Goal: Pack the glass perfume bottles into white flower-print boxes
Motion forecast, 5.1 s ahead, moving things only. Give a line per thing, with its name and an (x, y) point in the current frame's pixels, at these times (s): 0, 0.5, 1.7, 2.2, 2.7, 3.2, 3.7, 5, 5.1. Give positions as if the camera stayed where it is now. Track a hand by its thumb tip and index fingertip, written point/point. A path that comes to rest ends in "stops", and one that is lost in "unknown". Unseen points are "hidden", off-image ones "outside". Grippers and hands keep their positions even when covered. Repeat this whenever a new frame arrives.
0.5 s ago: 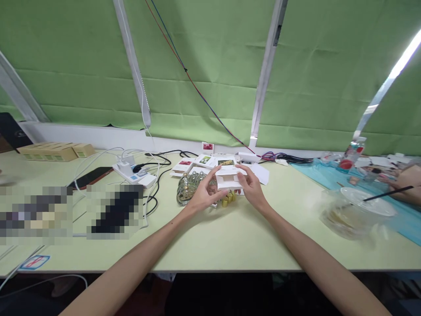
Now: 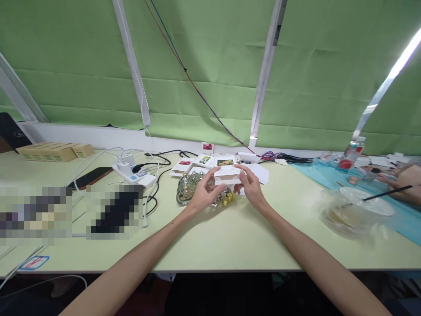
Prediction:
right hand: (240, 172)/(233, 167) (230, 183)/(232, 166) stops

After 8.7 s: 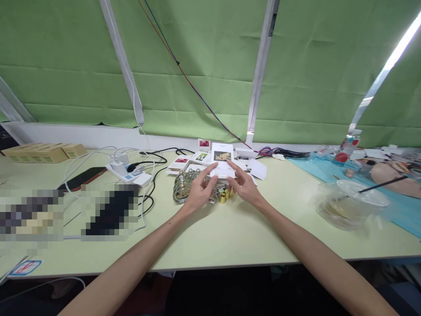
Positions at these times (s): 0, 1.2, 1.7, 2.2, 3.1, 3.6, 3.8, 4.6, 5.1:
white box with yellow flower print: (222, 161) (222, 160) (222, 161) (223, 161) (223, 161) (222, 161) (222, 161) (226, 160) (234, 166)
left hand: (219, 176)/(217, 164) (219, 177)/(217, 164) (218, 177)/(217, 165) (219, 177)/(217, 165) (219, 176)/(217, 164) (218, 176)/(217, 165) (218, 176)/(217, 166) (220, 180)/(210, 159) (225, 186)/(219, 163)
right hand: (227, 177)/(227, 161) (227, 178)/(226, 162) (228, 178)/(226, 162) (228, 177)/(226, 162) (228, 178)/(226, 163) (228, 178)/(226, 163) (227, 178)/(226, 163) (238, 168)/(236, 157) (240, 167)/(237, 161)

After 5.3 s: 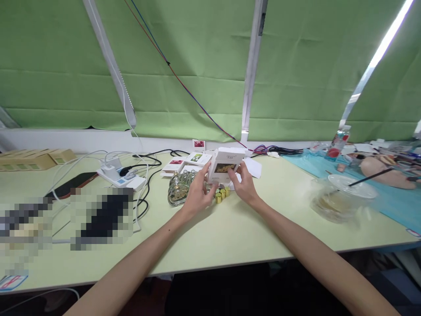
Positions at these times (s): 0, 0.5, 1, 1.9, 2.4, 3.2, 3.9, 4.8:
white box with yellow flower print: (226, 167) (223, 169) (222, 169) (223, 173) (223, 173) (244, 153) (254, 159) (255, 184)
left hand: (217, 184)/(211, 162) (214, 183)/(208, 161) (214, 181)/(208, 161) (210, 176)/(210, 174) (210, 176)/(210, 172) (215, 180)/(213, 175) (215, 181)/(215, 178) (216, 182)/(216, 180)
right hand: (229, 170)/(230, 162) (225, 176)/(230, 164) (229, 174)/(232, 163) (226, 177)/(227, 164) (228, 177)/(226, 163) (245, 162)/(250, 157) (256, 158)/(264, 153) (247, 176)/(243, 180)

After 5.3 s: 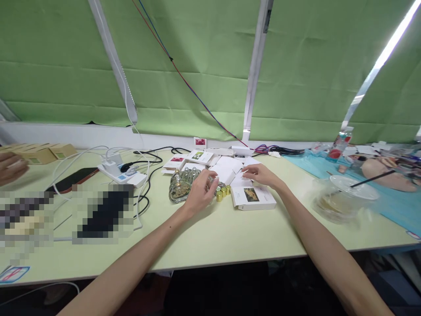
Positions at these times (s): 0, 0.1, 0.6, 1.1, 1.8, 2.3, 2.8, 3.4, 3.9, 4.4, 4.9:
plain white cardboard box insert: (227, 169) (227, 169) (227, 169) (227, 169) (227, 169) (227, 169) (228, 169) (228, 163) (226, 165) (220, 179) (213, 173)
left hand: (218, 179)/(218, 179) (218, 180)/(218, 179) (219, 180)/(218, 181) (219, 181)/(219, 183) (220, 183)/(219, 185) (226, 195)/(224, 196) (227, 197)/(224, 202) (226, 196)/(224, 199) (225, 189)/(223, 186) (229, 197)/(223, 180) (221, 181)/(219, 180)
right hand: (243, 175)/(241, 175) (241, 173)/(238, 170) (235, 178)/(230, 172) (233, 178)/(230, 173) (234, 178)/(231, 174) (232, 177)/(232, 173) (234, 173)/(232, 172) (246, 159)/(244, 158) (248, 157)/(246, 159) (239, 162)/(236, 168) (237, 164)/(230, 167)

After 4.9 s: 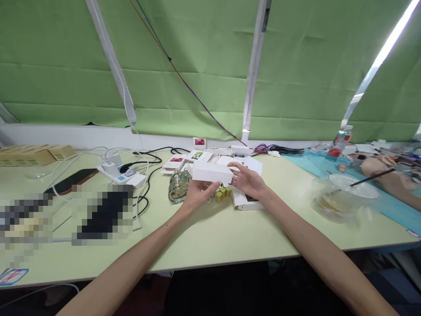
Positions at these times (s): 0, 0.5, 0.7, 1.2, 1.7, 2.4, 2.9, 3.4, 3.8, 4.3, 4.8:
left hand: (220, 181)/(218, 180) (211, 174)/(216, 182) (211, 174)/(216, 182) (223, 182)/(220, 179) stops
right hand: (236, 164)/(229, 166) (228, 172)/(222, 167) (228, 170)/(222, 167) (228, 177)/(218, 165) (229, 170)/(222, 163) (232, 167)/(222, 164) (228, 173)/(221, 166) (227, 176)/(220, 166) stops

